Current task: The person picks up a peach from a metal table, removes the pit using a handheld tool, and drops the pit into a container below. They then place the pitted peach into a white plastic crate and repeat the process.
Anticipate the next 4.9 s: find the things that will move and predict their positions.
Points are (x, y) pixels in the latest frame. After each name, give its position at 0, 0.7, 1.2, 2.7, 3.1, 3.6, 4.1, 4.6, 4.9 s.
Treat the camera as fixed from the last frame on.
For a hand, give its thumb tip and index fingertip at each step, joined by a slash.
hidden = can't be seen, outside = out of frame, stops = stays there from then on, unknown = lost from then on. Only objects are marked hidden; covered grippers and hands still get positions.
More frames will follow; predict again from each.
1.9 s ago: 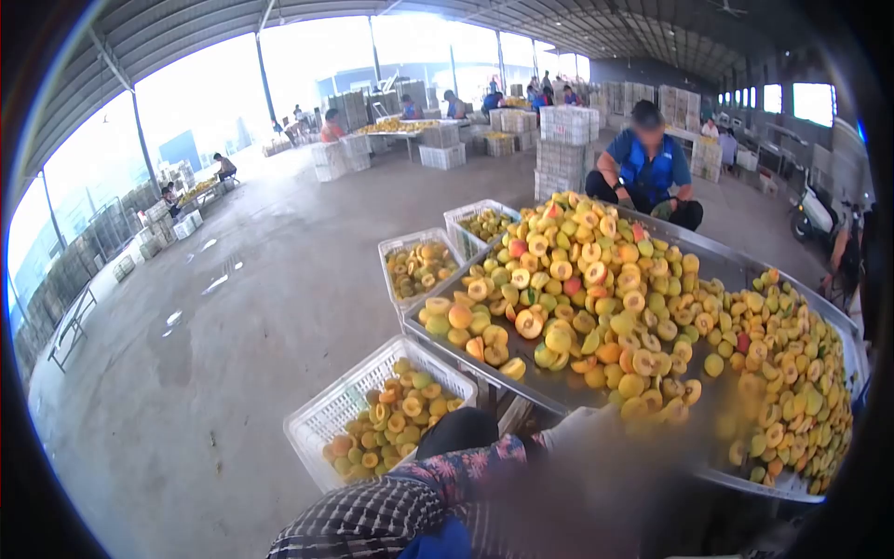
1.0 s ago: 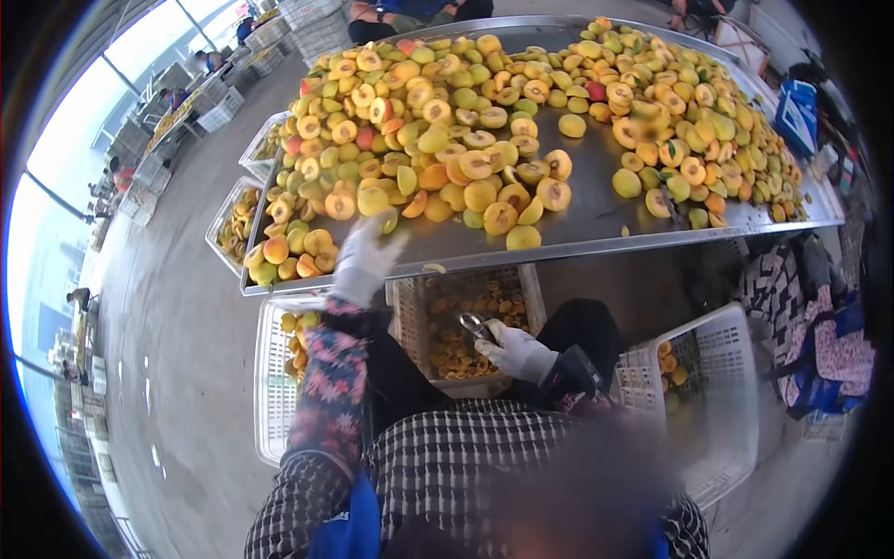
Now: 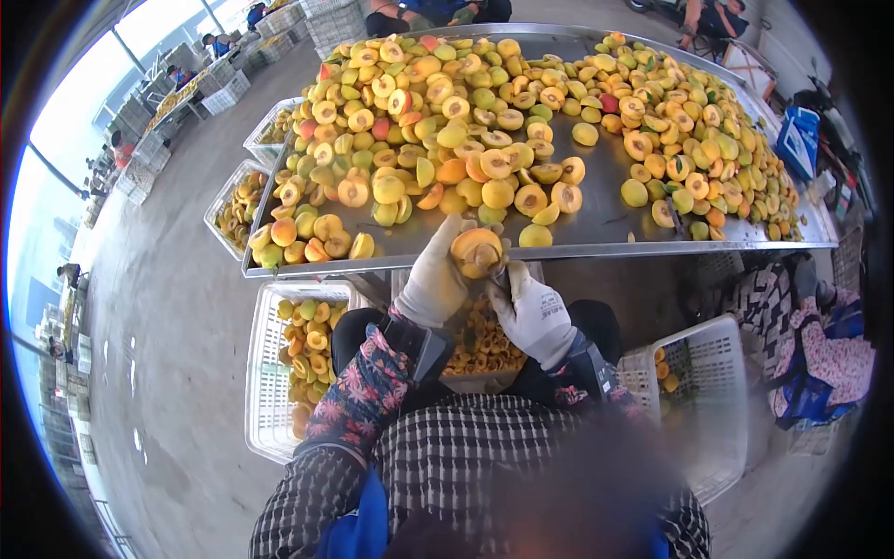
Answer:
metal pitting tool: (500, 274) (494, 294) (484, 307) (485, 327) (500, 292) (499, 253) (484, 289) stops
yellow peach half: (476, 253) (485, 274) (493, 286) hidden hidden hidden hidden hidden hidden
orange peach half: (432, 197) (432, 197) (432, 197) (432, 197) (456, 200) (471, 273) (474, 271) (497, 275) (500, 277)
left hand: (452, 217)/(474, 221) (470, 243)/(493, 246) (482, 239)/(497, 263) (444, 211)/(428, 185) (446, 207)/(447, 192) (440, 247)/(470, 242) (452, 249)/(463, 245) (487, 246)/(502, 257) (500, 238)/(510, 268)
right hand: (493, 288)/(505, 271) (495, 315)/(503, 291) (485, 323)/(476, 318) (493, 342)/(502, 337) (500, 305)/(498, 307) (486, 273)/(483, 255) (478, 301)/(492, 297) (492, 308)/(486, 300) (491, 321)/(481, 302)

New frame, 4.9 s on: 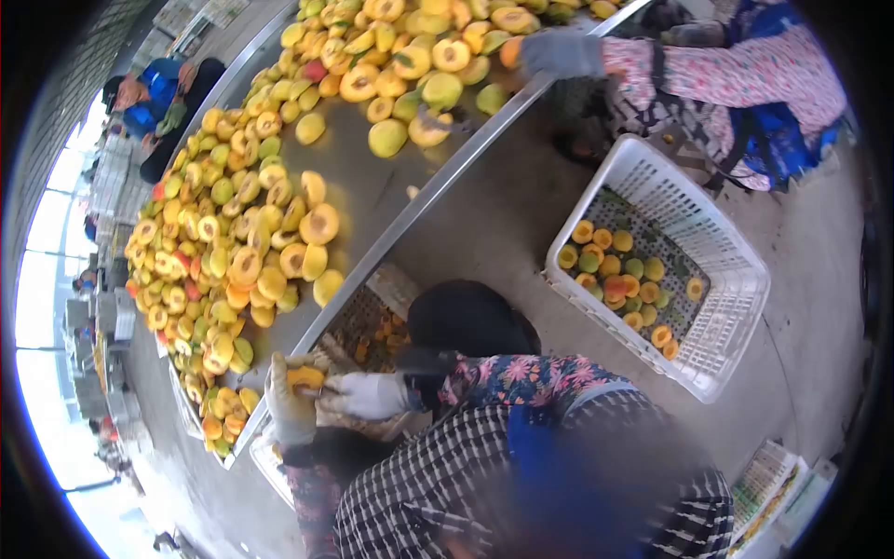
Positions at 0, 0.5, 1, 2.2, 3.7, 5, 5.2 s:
metal pitting tool: (316, 391) (305, 381) (303, 387) (333, 398) (312, 391) (312, 414) (339, 400)
yellow peach half: (314, 261) (314, 261) (314, 261) (314, 261) (298, 385) (299, 384) (261, 411)
left hand: (271, 358)/(307, 363) (263, 350)/(286, 348) (266, 353)/(287, 352) (323, 264)/(295, 251) (257, 387)/(278, 378) (252, 379)/(276, 375) (249, 406)/(241, 396)
right hand: (335, 413)/(319, 402) (311, 387)/(324, 406) (312, 396)/(324, 411) (343, 412)/(355, 399) (322, 407)/(325, 382) (322, 421)/(336, 432) (351, 411)/(353, 393)

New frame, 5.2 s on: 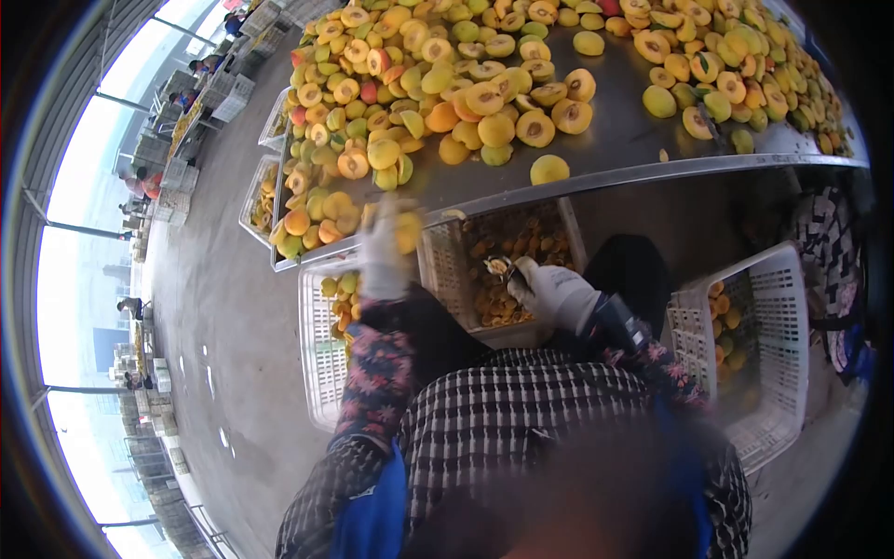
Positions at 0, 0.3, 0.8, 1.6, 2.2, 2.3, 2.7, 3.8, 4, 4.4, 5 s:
metal pitting tool: (503, 270) (505, 271) (509, 277) (495, 221) (494, 228) (491, 222) (505, 237) (505, 216) (476, 202) (489, 220) (482, 238)
yellow peach half: (549, 170) (549, 170) (539, 137) (478, 197) (487, 204) (488, 201) (473, 206) hidden hidden hidden hidden
yellow peach half: (496, 130) (496, 130) (496, 130) (496, 130) (496, 130) (496, 130) (496, 130) (445, 167) (452, 190) (463, 201) (467, 222)
left hand: (411, 215)/(407, 201) (430, 178)/(419, 163) (552, 164)/(539, 143) (435, 164)/(471, 166) (463, 161)/(492, 181) (458, 163)/(488, 176) (452, 167)/(480, 179) (418, 148)/(444, 133) (407, 163)/(443, 156) (433, 171)/(465, 152) (426, 181)/(469, 197)
right hand: (512, 287)/(517, 273) (518, 291)/(516, 265) (517, 293)/(516, 267) (491, 238)/(504, 215) (492, 242)/(482, 240) (500, 239)/(484, 251) (515, 257)/(506, 270) (507, 241)/(509, 231) (487, 230)/(492, 211) (491, 242)/(494, 214) (486, 255)/(485, 272)

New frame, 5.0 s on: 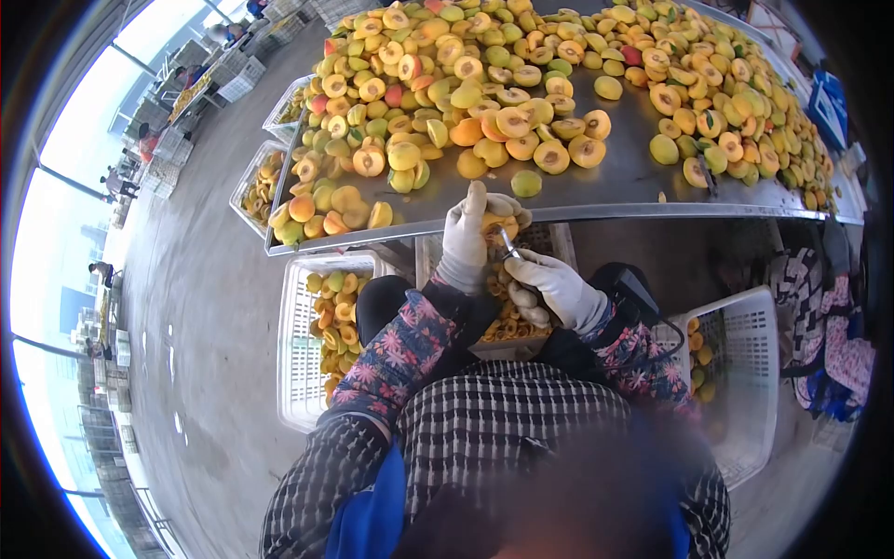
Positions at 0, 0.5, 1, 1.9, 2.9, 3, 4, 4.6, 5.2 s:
metal pitting tool: (508, 245) (514, 251) (512, 255) (514, 285) (515, 259) (514, 261) (520, 244) (514, 271) (508, 270)
greenish peach half: (527, 183) (527, 183) (527, 183) (533, 179) (498, 235) (496, 239) (501, 228) (502, 246) (500, 252)
left hand: (469, 184)/(501, 206) (503, 186)/(520, 220) (483, 188)/(504, 204) (543, 185)/(535, 168) (488, 199)/(514, 213) (487, 198)/(514, 213) (484, 191)/(514, 202) (494, 207)/(521, 233) (473, 199)/(507, 234)
right hand: (510, 261)/(506, 276) (522, 260)/(514, 285) (520, 272)/(512, 286) (524, 303)/(528, 290) (510, 274)/(519, 259) (507, 277)/(516, 261) (514, 257)/(525, 247) (507, 286)/(517, 271) (510, 285)/(517, 271)

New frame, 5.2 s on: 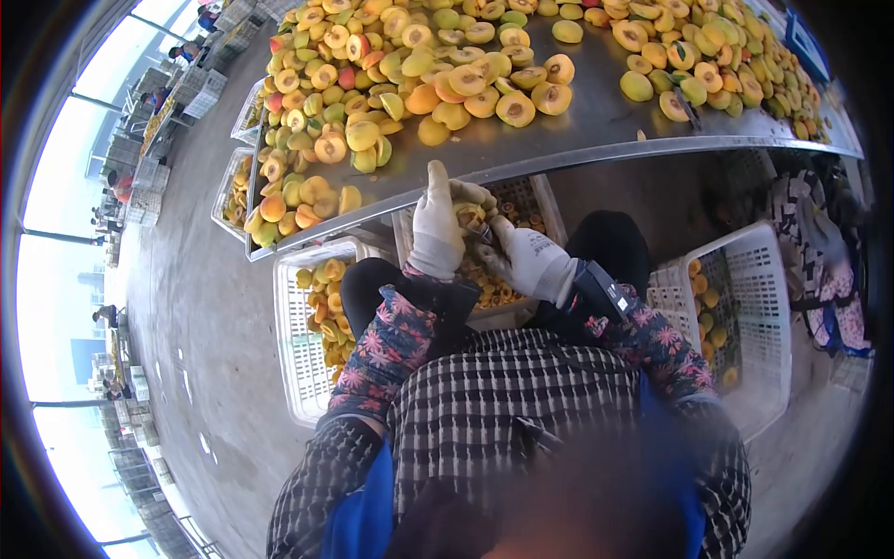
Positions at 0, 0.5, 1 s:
right hand: (485, 250)/(491, 234) (475, 248)/(469, 255) (493, 232)/(486, 261)

